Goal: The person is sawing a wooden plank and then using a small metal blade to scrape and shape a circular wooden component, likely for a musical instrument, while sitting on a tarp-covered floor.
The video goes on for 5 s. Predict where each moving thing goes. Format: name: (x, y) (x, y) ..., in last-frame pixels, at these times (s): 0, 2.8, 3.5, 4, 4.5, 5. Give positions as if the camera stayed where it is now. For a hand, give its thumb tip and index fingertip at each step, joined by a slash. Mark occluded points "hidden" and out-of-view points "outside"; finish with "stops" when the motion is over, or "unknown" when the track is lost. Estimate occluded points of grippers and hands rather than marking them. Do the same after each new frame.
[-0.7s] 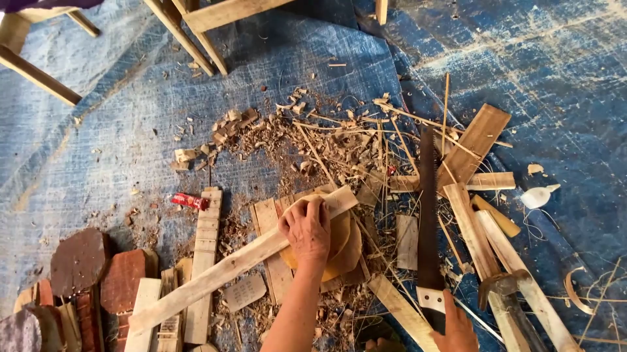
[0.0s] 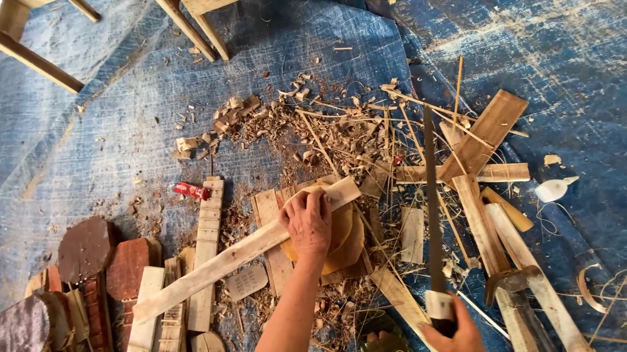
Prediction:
long pale wooden plank: (249, 247) (242, 218) (265, 241) (267, 249) (256, 235) (256, 230)
hand saw: (434, 230) (453, 149) (440, 214) stops
yellow octagonal wooden piece: (325, 233) (325, 233) (325, 233) (334, 219) (333, 209) (336, 204)
left hand: (327, 197)/(321, 194) (316, 212)/(319, 198) (339, 230)/(332, 197) (341, 213)/(325, 181) (341, 209)/(337, 178) (351, 204)/(345, 177)
right hand: (423, 331)/(440, 294) (461, 218)/(486, 206) (407, 251)/(415, 239) (375, 241)/(385, 228) (371, 222)/(382, 216) (374, 219)/(386, 212)

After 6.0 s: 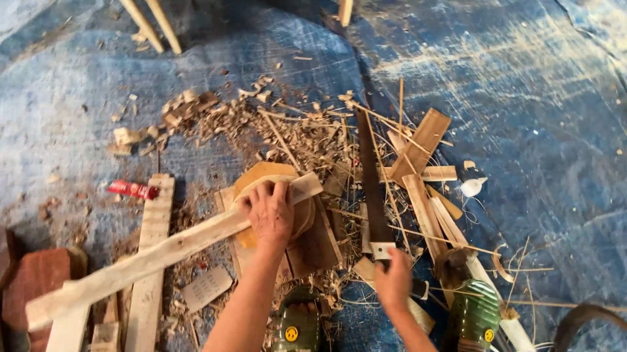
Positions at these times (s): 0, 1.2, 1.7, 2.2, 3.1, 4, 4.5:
hand saw: (376, 205) (336, 212) (336, 223) (329, 212) (327, 207) stops
right hand: (377, 266)/(385, 246) (356, 299)/(366, 282) (355, 308)/(364, 293) (350, 294)/(356, 279) (347, 289)/(359, 277) stops

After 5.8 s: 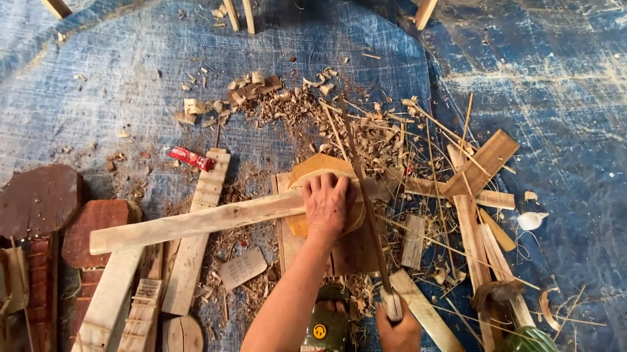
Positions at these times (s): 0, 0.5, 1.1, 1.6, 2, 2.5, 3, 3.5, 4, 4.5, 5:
hand saw: (373, 230) (374, 231) (369, 213) (370, 216) (370, 222) (372, 217) (371, 219) (374, 236) (368, 214) (373, 217) (374, 216)
right hand: (378, 311)/(388, 297) (378, 314)/(388, 299) (376, 296)/(391, 284) (376, 299)/(391, 289) (377, 304)/(388, 290) (376, 301)/(387, 296) (377, 302)/(386, 287) (379, 322)/(391, 305) (375, 297)/(387, 288) stops

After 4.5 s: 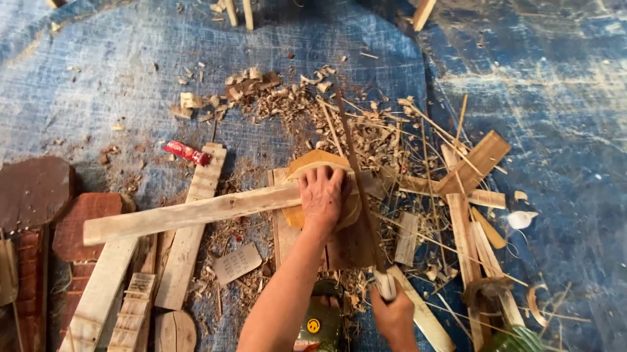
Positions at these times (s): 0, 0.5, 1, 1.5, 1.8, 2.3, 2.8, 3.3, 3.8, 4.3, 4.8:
hand saw: (367, 211) (369, 210) (370, 205) (370, 211) (375, 230) (376, 230) (373, 222) (374, 225) (372, 213) (375, 233) (374, 227)
right hand: (374, 295)/(387, 286) (374, 292)/(385, 282) (376, 289)/(390, 278) (376, 291)/(389, 281) (379, 311)/(388, 298) (377, 309)/(389, 295) (377, 303)/(390, 293) (378, 304)/(389, 293) (375, 295)/(384, 286) (377, 309)/(387, 300) (378, 304)/(387, 292)

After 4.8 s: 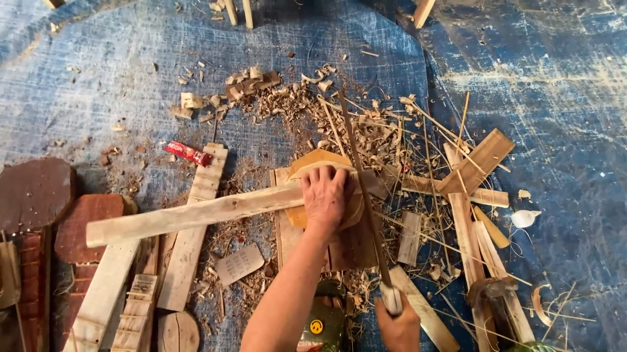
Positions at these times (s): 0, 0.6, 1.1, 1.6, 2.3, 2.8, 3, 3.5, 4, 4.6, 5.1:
hand saw: (373, 225) (368, 207) (368, 206) (367, 207) (373, 215) (372, 211) (371, 211) (370, 216) (369, 204) (370, 201) (377, 218)
right hand: (377, 302)/(386, 289) (374, 290)/(384, 279) (373, 289)/(384, 277) (374, 288)/(383, 278) (379, 298)/(393, 285) (374, 295)/(382, 289) (371, 295)/(377, 290) (370, 293)/(377, 282) (370, 286)/(380, 278) (371, 284)/(380, 275) (375, 298)/(385, 289)

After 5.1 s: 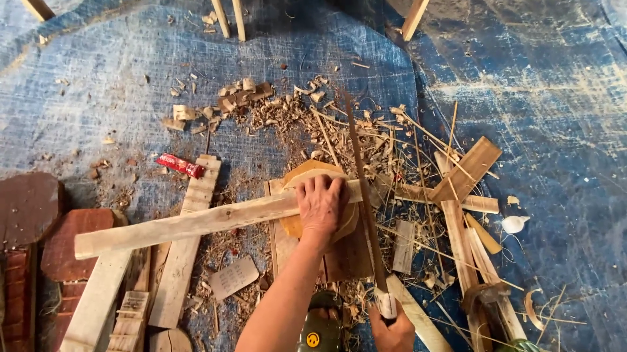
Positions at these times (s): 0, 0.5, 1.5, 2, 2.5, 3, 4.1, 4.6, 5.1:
hand saw: (371, 227) (370, 236) (367, 227) (369, 234) (367, 233) (366, 229) (370, 240) (369, 245) (372, 249)
right hand: (371, 307)/(381, 298) (372, 318)/(382, 306) (373, 307)/(382, 299) (371, 311)/(382, 301) (371, 310)/(379, 301) (370, 305)/(381, 295) (374, 318)/(381, 305) stops

